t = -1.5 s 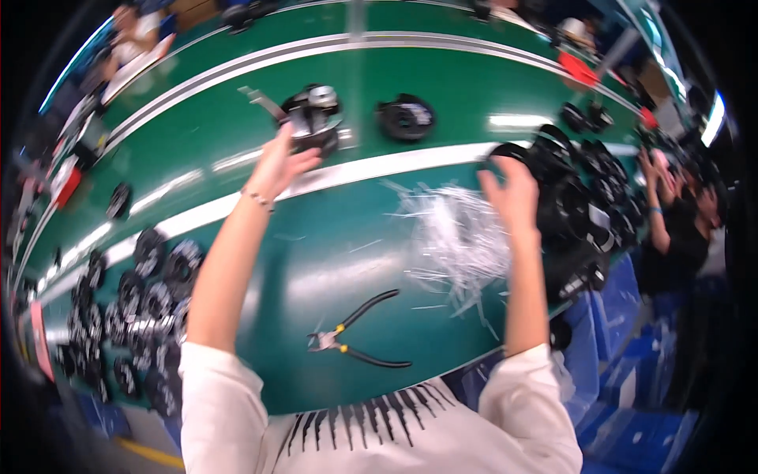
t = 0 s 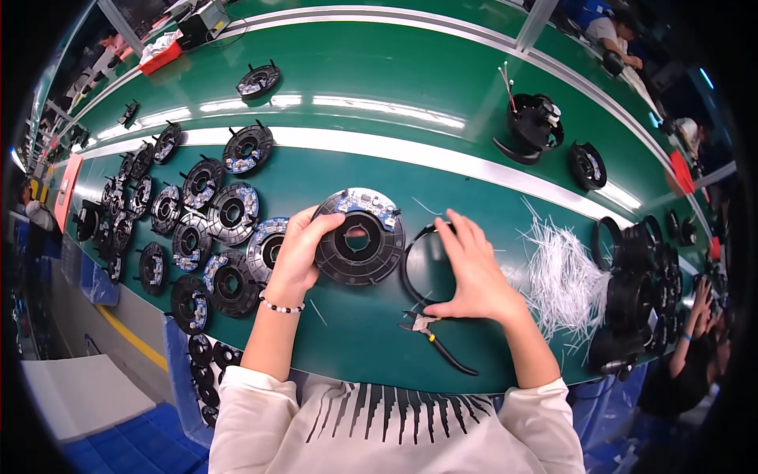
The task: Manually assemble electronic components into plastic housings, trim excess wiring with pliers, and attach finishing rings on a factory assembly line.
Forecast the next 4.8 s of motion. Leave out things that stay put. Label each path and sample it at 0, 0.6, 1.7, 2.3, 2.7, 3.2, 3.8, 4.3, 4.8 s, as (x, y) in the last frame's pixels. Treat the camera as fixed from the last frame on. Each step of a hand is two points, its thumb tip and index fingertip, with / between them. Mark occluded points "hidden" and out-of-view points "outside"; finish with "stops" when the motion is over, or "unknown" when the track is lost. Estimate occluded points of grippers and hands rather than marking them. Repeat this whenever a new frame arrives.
black disc with circuit board: (358, 236) (403, 240) (390, 260) (426, 148) (584, 170) stops
black plastic ring: (436, 265) (404, 237) (391, 254) (425, 143) (584, 169) stops
black disc with circuit board: (274, 249) (274, 249) (274, 249) (274, 249) (274, 249) (313, 231) (356, 240) (371, 205) (373, 207)
black plastic ring: (606, 243) (606, 243) (606, 243) (606, 243) (613, 248) (442, 247) (446, 254) (453, 242) (467, 224)
left hand: (339, 215)/(351, 208) (362, 215)/(402, 211) (351, 213)/(414, 224) (423, 124)/(441, 129) (427, 131)/(418, 110) (299, 224)/(288, 194) (344, 223)/(339, 212) (350, 220)/(345, 196) (360, 229)/(348, 193)
right hand: (433, 306)/(443, 221) (403, 286)/(450, 192) (379, 307)/(426, 207) (521, 232)/(550, 209) (602, 256)/(607, 254) (460, 288)/(467, 278) (456, 302)/(455, 286) (434, 274)/(471, 199) (444, 257)/(497, 191)

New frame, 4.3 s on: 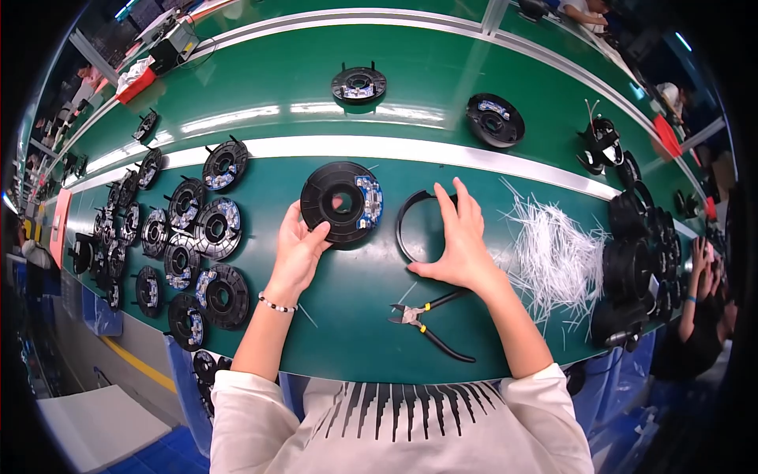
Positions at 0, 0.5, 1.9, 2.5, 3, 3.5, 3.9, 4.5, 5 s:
black disc with circuit board: (341, 203) (344, 205) (393, 247) (440, 231) (462, 243) (459, 126) (451, 95) (470, 92) (470, 92)
black plastic ring: (429, 230) (438, 210) (397, 242) (443, 227) (465, 246) (458, 123) (450, 94) (470, 90) (470, 90)
black disc with circuit board: (359, 85) (359, 85) (359, 85) (359, 85) (359, 85) (359, 85) (359, 85) (533, 110) (455, 119)
black plastic ring: hidden hidden hidden hidden hidden hidden (626, 262) (589, 218) (430, 274)
left hand: (327, 221)/(319, 198) (338, 229)/(322, 195) (353, 213)/(397, 211) (380, 185)/(420, 194) (418, 265)/(425, 228) (384, 141)/(397, 124) (390, 117)/(412, 92) (487, 110)/(484, 104) (392, 145)/(388, 130)
right hand: (417, 264)/(444, 185) (422, 246)/(469, 173) (383, 294)/(413, 197) (422, 271)/(420, 252) (448, 277)/(456, 244) (521, 240)/(543, 207) (622, 247)/(634, 249) (575, 269)/(573, 268) (424, 320)/(430, 239)

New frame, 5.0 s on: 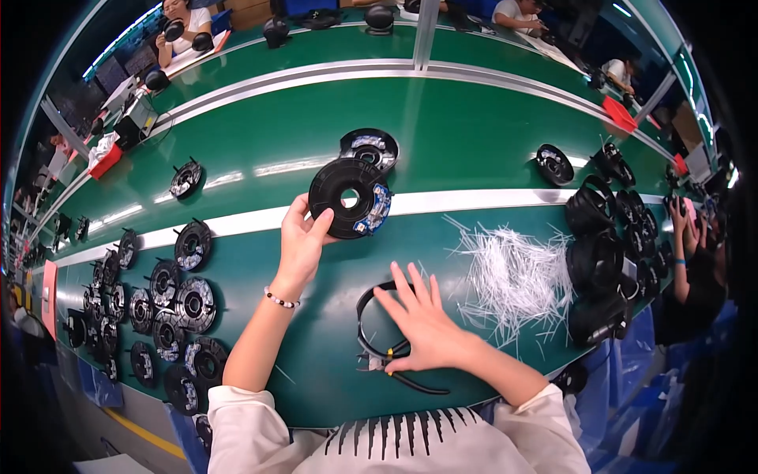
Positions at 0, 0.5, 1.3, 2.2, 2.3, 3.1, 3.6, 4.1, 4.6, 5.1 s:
black disc with circuit board: (349, 198) (373, 231) (374, 237) (361, 261) (361, 261) (355, 261) (353, 263) (354, 271) (444, 214) (464, 148)
black plastic ring: (388, 320) (379, 235) (374, 237) (349, 253) (350, 253) (349, 257) (344, 260) (352, 268) (460, 213) (464, 147)
left hand: (330, 209)/(326, 194) (375, 257)/(355, 222) (342, 248)/(362, 227) (325, 229)/(373, 231) (327, 230)/(373, 231) (331, 232)/(376, 228) (312, 233)/(382, 231) (342, 243)/(376, 238) (366, 183)/(385, 185) (388, 139)/(371, 126)
right hand: (393, 362)/(382, 289) (375, 268)/(431, 204) (370, 267)/(424, 211) (349, 304)/(403, 217) (349, 306)/(402, 218) (358, 312)/(401, 210) (357, 311)/(396, 215) (353, 311)/(390, 228) (435, 298)/(483, 242) (600, 320)/(600, 331)

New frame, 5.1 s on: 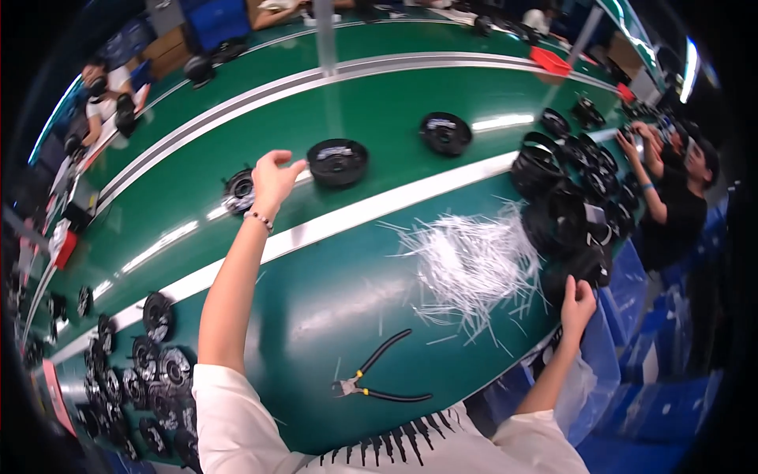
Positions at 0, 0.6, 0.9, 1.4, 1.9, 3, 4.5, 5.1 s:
black disc with circuit board: (243, 191) (258, 186) (265, 190) (305, 257) (297, 297) (310, 304) (261, 203) (261, 203)
black plastic ring: (571, 282) (344, 347) (333, 357) (326, 249) (307, 287) (313, 299) (261, 200) (261, 200)
black plastic ring: hidden hidden hidden hidden hidden hidden (578, 258) (334, 322)
left hand: (299, 163)/(281, 155) (255, 195)/(233, 189) (257, 193)/(241, 195) (302, 264)/(293, 249) (272, 267)/(305, 255) (283, 293)/(313, 265) (212, 222)/(194, 210) (165, 310)/(146, 293)
right hand: (572, 275)/(576, 285) (374, 388)/(365, 379) (352, 388)/(330, 323) (317, 278)/(359, 212) (305, 327)/(328, 241) (312, 342)/(329, 259) (574, 268)/(574, 267) (365, 355)/(359, 354)

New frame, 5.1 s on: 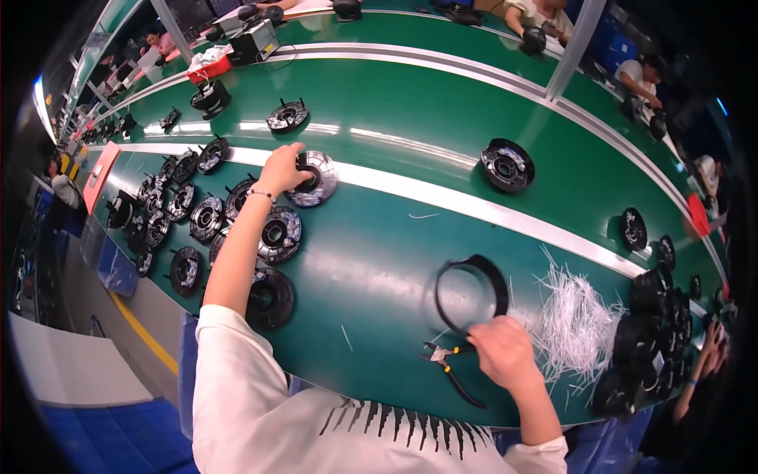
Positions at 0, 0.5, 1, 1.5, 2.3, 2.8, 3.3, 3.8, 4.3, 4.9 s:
black disc with circuit board: (309, 178) (396, 231) (441, 284) (426, 295) (474, 269) (476, 141) (500, 152) stops
black plastic ring: (470, 295) (456, 289) (443, 278) (423, 291) (461, 262) (473, 138) (501, 150) stops
black disc with circuit board: (287, 116) (287, 116) (287, 116) (287, 116) (287, 116) (287, 116) (396, 120) (405, 185) (413, 221) (445, 271)
black plastic ring: hidden hidden hidden hidden hidden hidden (632, 397) (488, 329) (481, 319) (445, 271)
left hand: (307, 172)/(301, 146) (373, 235)/(366, 218) (420, 319)/(443, 275) (393, 250)/(435, 261) (449, 227)/(474, 234) (423, 111)/(427, 110) (386, 119)/(372, 113) (414, 169)/(412, 156) (397, 231)/(390, 210) (434, 296)/(429, 260)
right hand: (480, 339)/(479, 335) (441, 320)/(467, 245) (423, 312)/(487, 243) (397, 335)/(447, 251) (438, 298)/(499, 236) (600, 376)/(624, 376) (622, 395)/(623, 399) (455, 354)/(472, 342) (462, 351)/(506, 276) (427, 317)/(493, 242)

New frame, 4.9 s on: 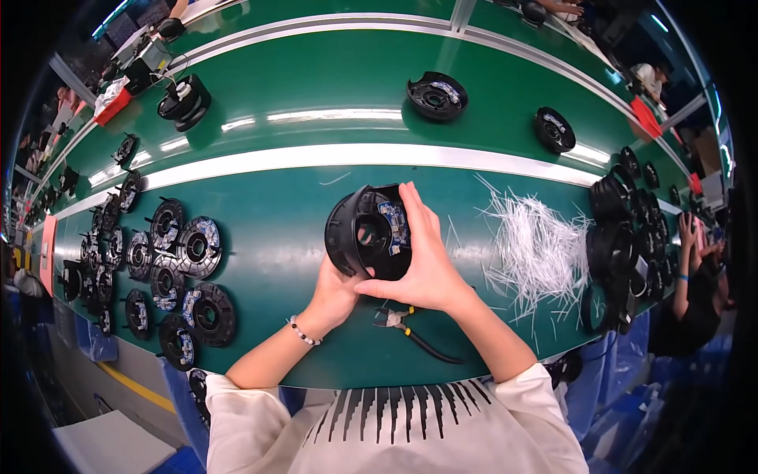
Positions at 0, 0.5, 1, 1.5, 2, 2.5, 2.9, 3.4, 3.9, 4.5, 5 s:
yellow and black cutting pliers: (403, 321) (403, 321) (403, 321) (403, 321) (403, 321) (407, 304) (500, 218) (515, 153) (507, 166) (471, 310) (374, 303)
black housing with motor and wires: (184, 102) (184, 102) (184, 102) (184, 102) (184, 102) (230, 75) (274, 46) (608, 123) (563, 174) (420, 52) (345, 76)
black disc with circuit board: (365, 235) (356, 256) (359, 261) (358, 257) (362, 129) (363, 107) stops
black plastic ring: (373, 232) (362, 251) (365, 257) (361, 254) (364, 127) (363, 104) stops
left hand: (367, 263)/(353, 226) (315, 220)/(364, 216) (313, 224)/(368, 222) (327, 240)/(367, 219) (331, 110)/(344, 109) (247, 83)/(254, 84) (273, 80)/(277, 68) (394, 165)/(399, 107) (394, 163)/(404, 116) (349, 91)/(335, 52) (307, 76)/(318, 74)
right hand: (362, 288)/(411, 188) (354, 308)/(387, 201) (362, 311)/(372, 214) (347, 303)/(391, 208) (418, 343)/(436, 264) (447, 328)/(450, 294) (512, 300)/(479, 221) (508, 219)/(541, 163) (486, 227)/(511, 179) (485, 343)/(502, 298) (391, 341)/(399, 293)

